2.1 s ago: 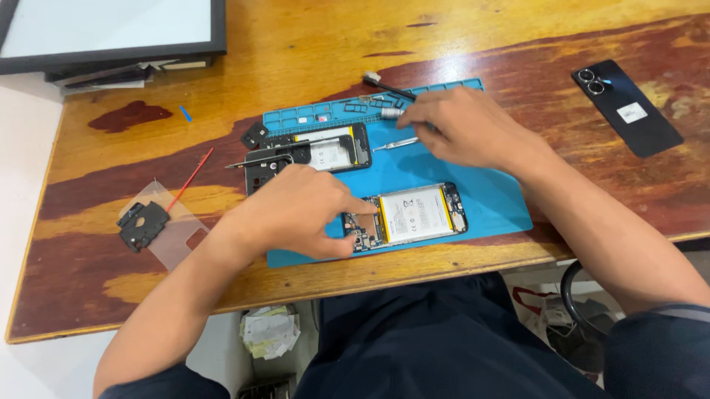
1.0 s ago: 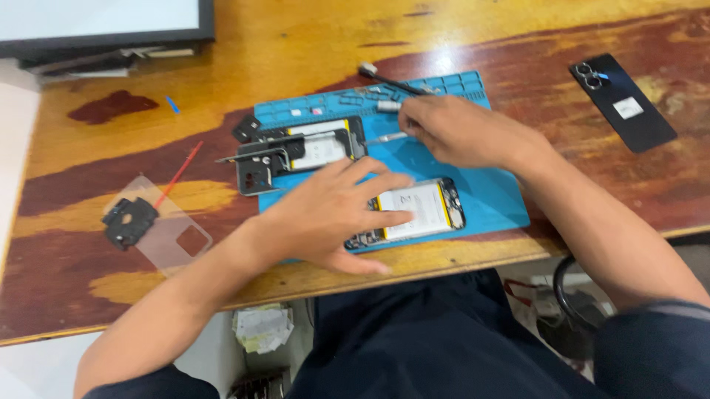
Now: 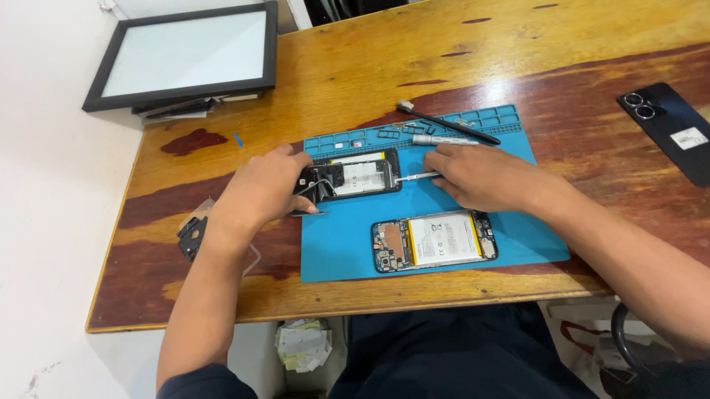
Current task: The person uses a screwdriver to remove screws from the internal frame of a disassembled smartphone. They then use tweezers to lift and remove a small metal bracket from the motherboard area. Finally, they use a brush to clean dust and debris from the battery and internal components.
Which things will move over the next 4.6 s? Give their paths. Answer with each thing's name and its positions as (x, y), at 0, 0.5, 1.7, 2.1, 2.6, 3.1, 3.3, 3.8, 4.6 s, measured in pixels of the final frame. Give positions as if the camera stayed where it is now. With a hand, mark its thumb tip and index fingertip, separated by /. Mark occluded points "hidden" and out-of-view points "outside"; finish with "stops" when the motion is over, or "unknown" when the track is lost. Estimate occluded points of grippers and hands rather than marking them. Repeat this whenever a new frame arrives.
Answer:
black-handled cleaning brush: (448, 123) (448, 123) (411, 79) (431, 185) (407, 184) (402, 211) (398, 197) (406, 199) (413, 198)
slim silver pry tool: (430, 174) (436, 181) (444, 181) stops
dark metal tweezers: (306, 188) hidden (315, 173) stops
left hand: (314, 213)/(306, 166) (327, 170)/(303, 166) (395, 280)/(393, 214) (379, 262)/(380, 208) (427, 340)/(419, 282) (498, 346)/(523, 331) (477, 339)/(528, 279) (477, 340)/(524, 253) (487, 334)/(527, 255)
right hand: (437, 187)/(433, 175) (446, 184)/(440, 174) (429, 87)/(433, 78) (432, 152)/(455, 151) (413, 158)/(446, 160) (405, 192)/(435, 191) (403, 169)/(435, 172) (411, 172)/(446, 175) (413, 174)/(447, 172)

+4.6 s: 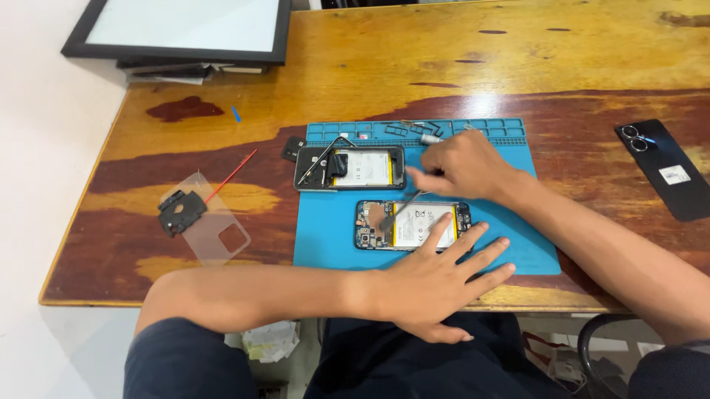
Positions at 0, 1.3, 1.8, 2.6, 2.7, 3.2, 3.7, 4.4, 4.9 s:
black-handled cleaning brush: (410, 198) (391, 197) (386, 203) (399, 197) (395, 200) (408, 188) (415, 190) (427, 183) (413, 210)
right hand: (410, 175)/(442, 176) (396, 173)/(426, 179) (392, 181)/(421, 192) (398, 178)/(433, 182) (394, 182)/(426, 185) (404, 168)/(440, 167) (414, 171)/(448, 167) (421, 161)/(459, 162) (406, 195)/(446, 185)

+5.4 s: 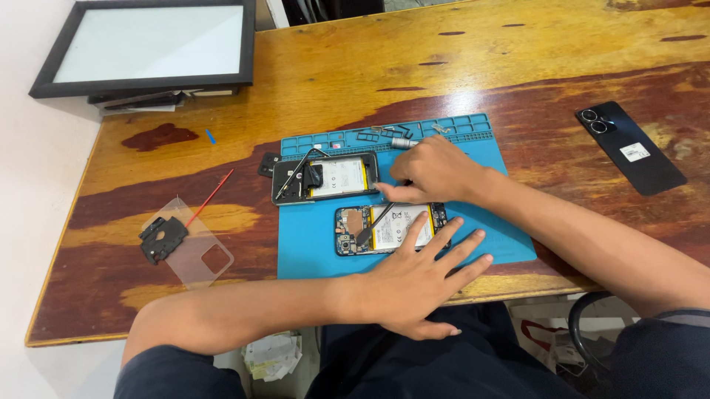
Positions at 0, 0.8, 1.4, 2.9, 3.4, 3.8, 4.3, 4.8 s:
black-handled cleaning brush: (387, 208) (414, 197) (414, 197) (432, 194) (444, 174) (437, 188) (434, 194) (443, 187)
left hand: (451, 333)/(485, 258) (451, 333)/(487, 257) (453, 334)/(487, 258) (446, 333)/(501, 290) stops
right hand: (383, 192)/(419, 182) (407, 180)/(438, 168) (406, 181)/(439, 169) (422, 176)/(444, 161) (439, 152)/(454, 141) (428, 171)/(446, 158) (426, 175)/(443, 161) (433, 170)/(452, 157)

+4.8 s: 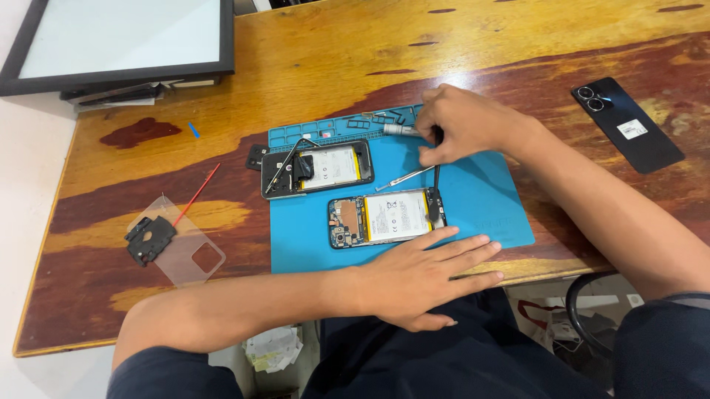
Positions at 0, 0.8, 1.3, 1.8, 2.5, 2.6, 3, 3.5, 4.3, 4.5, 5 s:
black-handled cleaning brush: (437, 173) (441, 162) (437, 160) (428, 165) (397, 168) (387, 195) (393, 168) (384, 177) (384, 173) (389, 164) (388, 162)
right hand: (427, 156)/(446, 142) (430, 144)/(447, 133) (426, 135)/(442, 126) (419, 140)/(434, 130) (395, 138)/(419, 137) (386, 165)/(412, 160) (394, 141)/(416, 139) (383, 148)/(411, 147) (384, 146)/(408, 144) (390, 134)/(417, 135) (387, 135)/(417, 140)

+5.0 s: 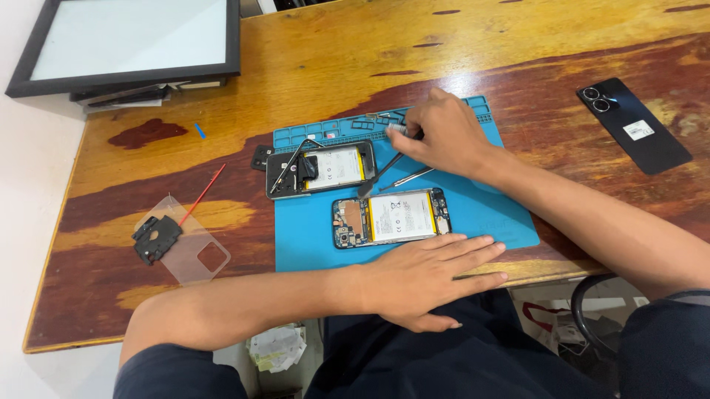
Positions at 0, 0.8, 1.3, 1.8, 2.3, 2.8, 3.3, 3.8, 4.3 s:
black-handled cleaning brush: (392, 163) (405, 158) (410, 160) (390, 157) (426, 156) (411, 160) (397, 166) (402, 164) (396, 166)
right hand: (392, 136)/(421, 141) (401, 134)/(436, 136) (409, 134)/(434, 132) (384, 133)/(426, 141) (416, 124)/(458, 130) (400, 136)/(448, 139) (392, 144)/(435, 144) (394, 136)/(437, 143) (393, 143)/(432, 145)

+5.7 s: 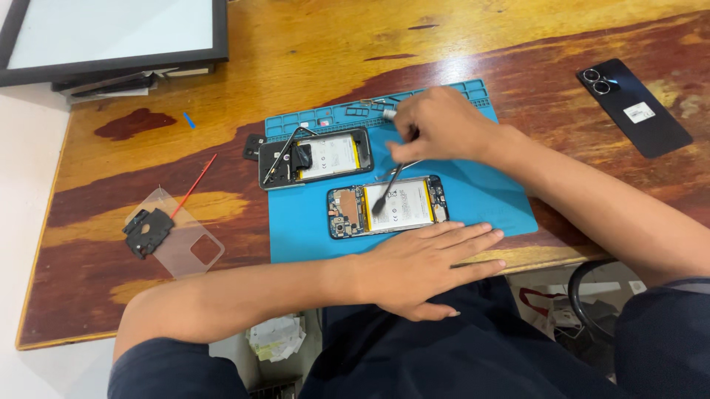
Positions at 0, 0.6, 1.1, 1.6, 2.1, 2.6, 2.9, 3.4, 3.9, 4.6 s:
black-handled cleaning brush: (394, 176) (401, 159) (407, 172) (413, 173) (423, 173) (415, 152) (408, 123) (417, 109) stops
slim silver pry tool: (410, 164) (410, 164) (410, 164) (410, 164) (410, 164) (410, 164) (410, 164) (416, 159) (415, 158) (410, 113)
right hand: (394, 150)/(420, 140) (397, 140)/(430, 125) (401, 159)/(435, 135) (406, 160)/(439, 136) (413, 164)/(441, 135) (401, 132)/(438, 121) (419, 113)/(446, 97) (434, 171)/(424, 151) (421, 166)/(401, 152) (408, 101)/(396, 124)

